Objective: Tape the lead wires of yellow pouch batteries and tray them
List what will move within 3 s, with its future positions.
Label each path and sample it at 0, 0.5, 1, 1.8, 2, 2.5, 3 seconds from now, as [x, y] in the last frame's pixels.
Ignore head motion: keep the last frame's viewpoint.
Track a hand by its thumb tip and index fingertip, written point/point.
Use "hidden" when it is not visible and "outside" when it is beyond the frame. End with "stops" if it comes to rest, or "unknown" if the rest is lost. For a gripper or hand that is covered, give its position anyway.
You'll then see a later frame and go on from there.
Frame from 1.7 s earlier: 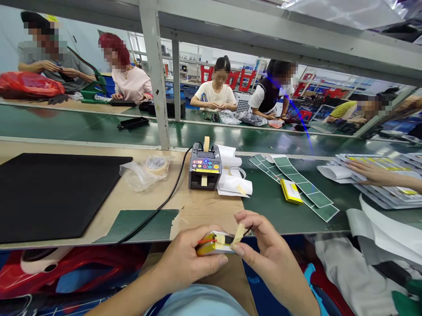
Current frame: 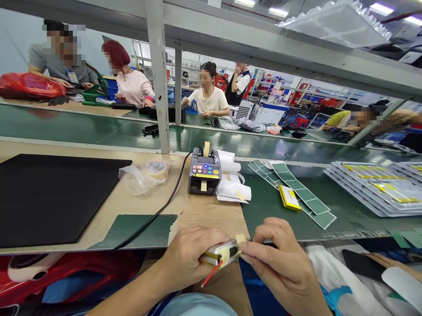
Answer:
yellow pouch battery with lead wires: [222, 252] [223, 259] [224, 262] [220, 252] [219, 250] [223, 255] [231, 260]
strip of beige tape: [241, 240] [241, 251] [240, 256] [237, 247] [235, 245] [241, 250] [250, 257]
left hand: [225, 261]/[231, 244] [229, 266]/[234, 245] [231, 270]/[237, 249] [232, 267]/[228, 255] [229, 266]/[227, 254] [225, 267]/[232, 246] [229, 270]/[236, 252]
right hand: [254, 250]/[241, 249] [248, 254]/[235, 249] [247, 258]/[239, 259] [254, 267]/[235, 256] [252, 259]/[234, 253] [244, 260]/[238, 247] [247, 268]/[239, 254]

